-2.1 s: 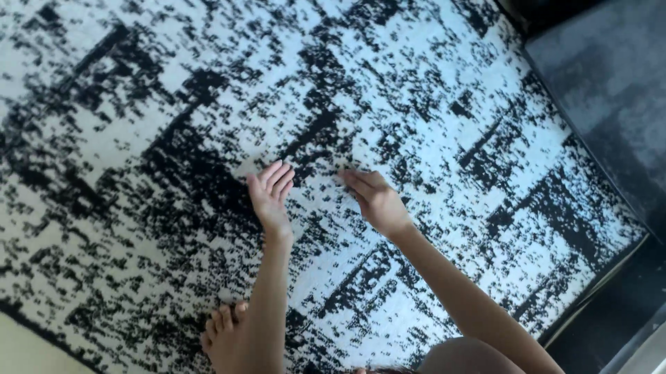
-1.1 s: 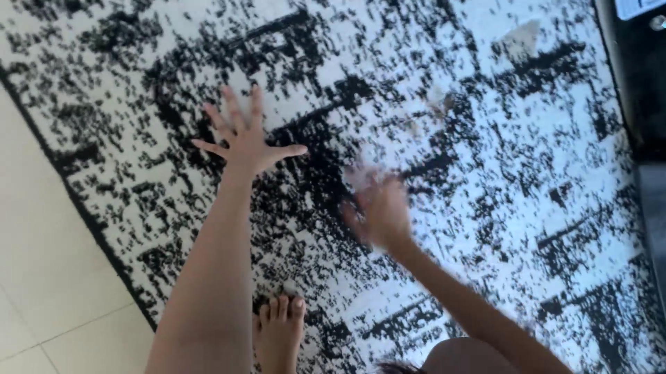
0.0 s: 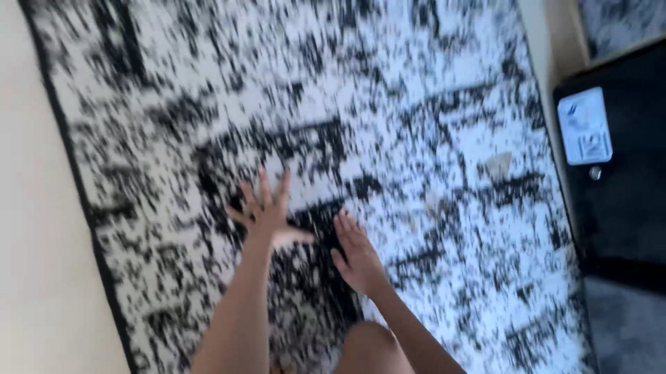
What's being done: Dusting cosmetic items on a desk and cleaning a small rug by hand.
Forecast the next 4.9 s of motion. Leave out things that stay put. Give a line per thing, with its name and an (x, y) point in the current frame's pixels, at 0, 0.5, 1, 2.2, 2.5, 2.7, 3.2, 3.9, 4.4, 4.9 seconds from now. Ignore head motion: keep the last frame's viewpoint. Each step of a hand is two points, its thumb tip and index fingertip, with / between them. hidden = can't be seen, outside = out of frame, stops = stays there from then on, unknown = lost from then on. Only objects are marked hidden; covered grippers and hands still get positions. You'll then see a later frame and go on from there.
left hand: (318, 237)/(286, 170) (320, 249)/(301, 185) (336, 232)/(317, 188) (305, 223)/(304, 201) (322, 250)/(308, 209) (326, 253)/(308, 199) (321, 257)/(305, 198) (328, 246)/(302, 194) (322, 248)/(290, 199) (321, 252)/(287, 196)
right hand: (335, 245)/(341, 214) (326, 132)/(342, 104) (367, 74)/(387, 49) (290, 61)/(286, 57) (330, 73)/(338, 50) (296, 61)/(305, 32) (299, 43)/(328, 18) (345, 51)/(339, 46) (438, 149)/(439, 143) (482, 232)/(469, 213)

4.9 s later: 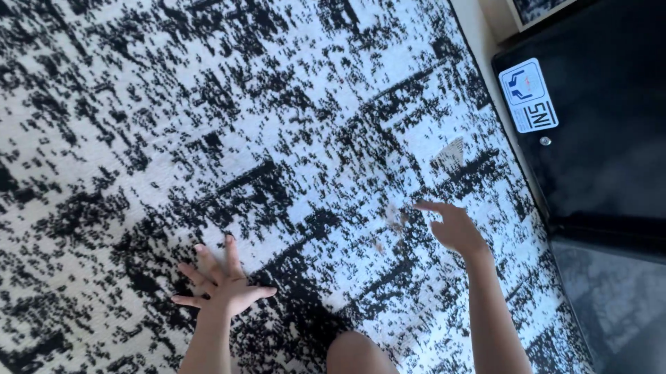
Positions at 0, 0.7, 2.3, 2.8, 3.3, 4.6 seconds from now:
left hand: (277, 286)/(226, 238) (279, 299)/(240, 269) (254, 287)/(239, 268) unknown
right hand: (424, 220)/(409, 204) (301, 197)/(300, 162) (401, 174)/(413, 152) (417, 151)/(420, 125) (231, 112)/(231, 73) (234, 151)/(208, 132)

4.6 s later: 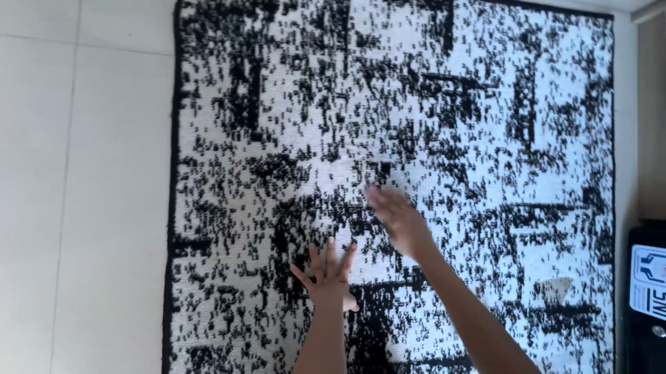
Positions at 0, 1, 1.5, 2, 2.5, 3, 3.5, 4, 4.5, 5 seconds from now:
small clump of lint and debris: (475, 280) (475, 280) (475, 280) (475, 280) (453, 273) (456, 252) (483, 272) (474, 266) (467, 260) (455, 253)
left hand: (358, 306)/(354, 247) (355, 279)/(341, 214) (353, 268)/(345, 204) (357, 275)/(346, 208) (358, 275)/(346, 209) (362, 274)/(349, 207) (363, 272)/(349, 206) stops
right hand: (380, 209)/(369, 186) (371, 250)/(379, 216) (356, 336)/(372, 303) (392, 347)/(421, 326) (435, 294)/(453, 278) (444, 272)/(456, 251) (480, 277)/(485, 265) (484, 275)/(484, 269) (460, 281)/(469, 258) (461, 270)/(457, 259)

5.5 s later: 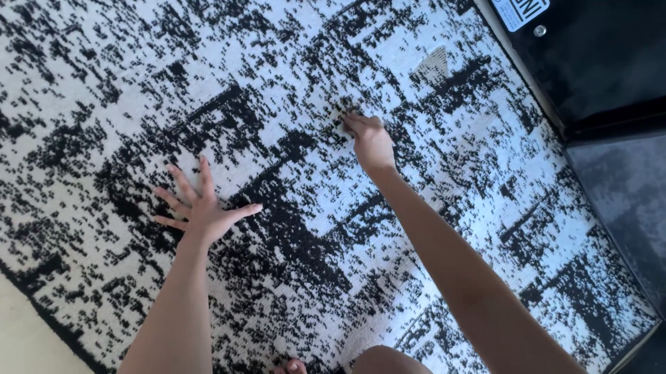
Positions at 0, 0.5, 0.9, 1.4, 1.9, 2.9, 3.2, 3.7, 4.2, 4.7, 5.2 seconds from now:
small clump of lint and debris: (344, 117) (380, 102) (370, 116) (429, 104) hidden hidden hidden hidden hidden hidden hidden
left hand: (261, 206)/(200, 159) (259, 211)/(198, 162) (259, 212)/(198, 163) (257, 211)/(198, 160) (244, 205)/(189, 161) unknown
right hand: (354, 128)/(349, 123) (389, 108)/(378, 98) (378, 116)/(371, 111) (427, 110)/(427, 92) (400, 194)/(378, 195) unknown

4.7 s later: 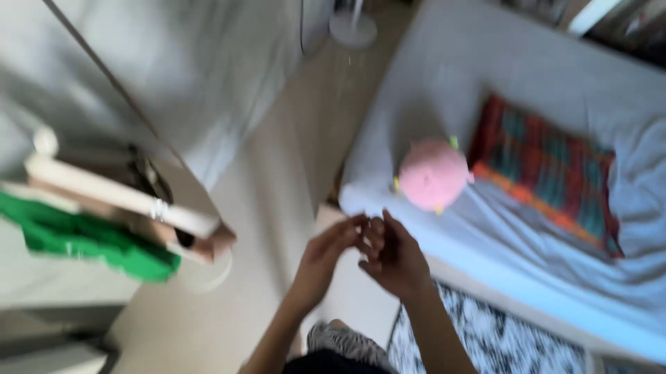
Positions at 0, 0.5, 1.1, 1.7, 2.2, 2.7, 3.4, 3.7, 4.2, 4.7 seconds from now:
left hand: (352, 233)/(364, 216) (346, 105)/(349, 93) (474, 88)/(481, 88) (552, 124)/(553, 139) (488, 95)/(484, 97) (421, 92)/(425, 94) (425, 59)/(432, 68) (388, 69)/(392, 76) (350, 76)/(354, 82) (369, 43)/(373, 49)
right hand: (392, 209)/(387, 232) (364, 100)/(355, 106) (513, 103)/(499, 122) (578, 176)/(572, 189) (508, 84)/(502, 97) (510, 72)/(500, 78) (476, 72)/(473, 73) (437, 70)/(434, 76) (388, 55)/(386, 55) (404, 7)/(402, 8)

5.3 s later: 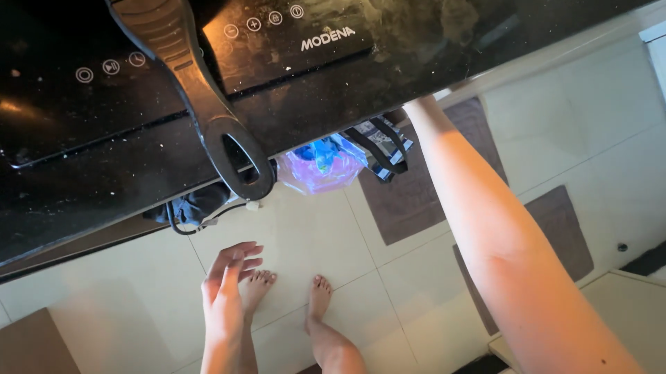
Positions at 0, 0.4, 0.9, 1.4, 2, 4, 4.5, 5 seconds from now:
left hand: (239, 255)/(253, 246) (238, 254)/(250, 249) (256, 244)/(268, 238) (298, 257)/(291, 254) outside unknown
right hand: (396, 72)/(393, 72) (383, 75)/(382, 74) (378, 75)/(377, 75) (363, 205)/(370, 195) outside unknown

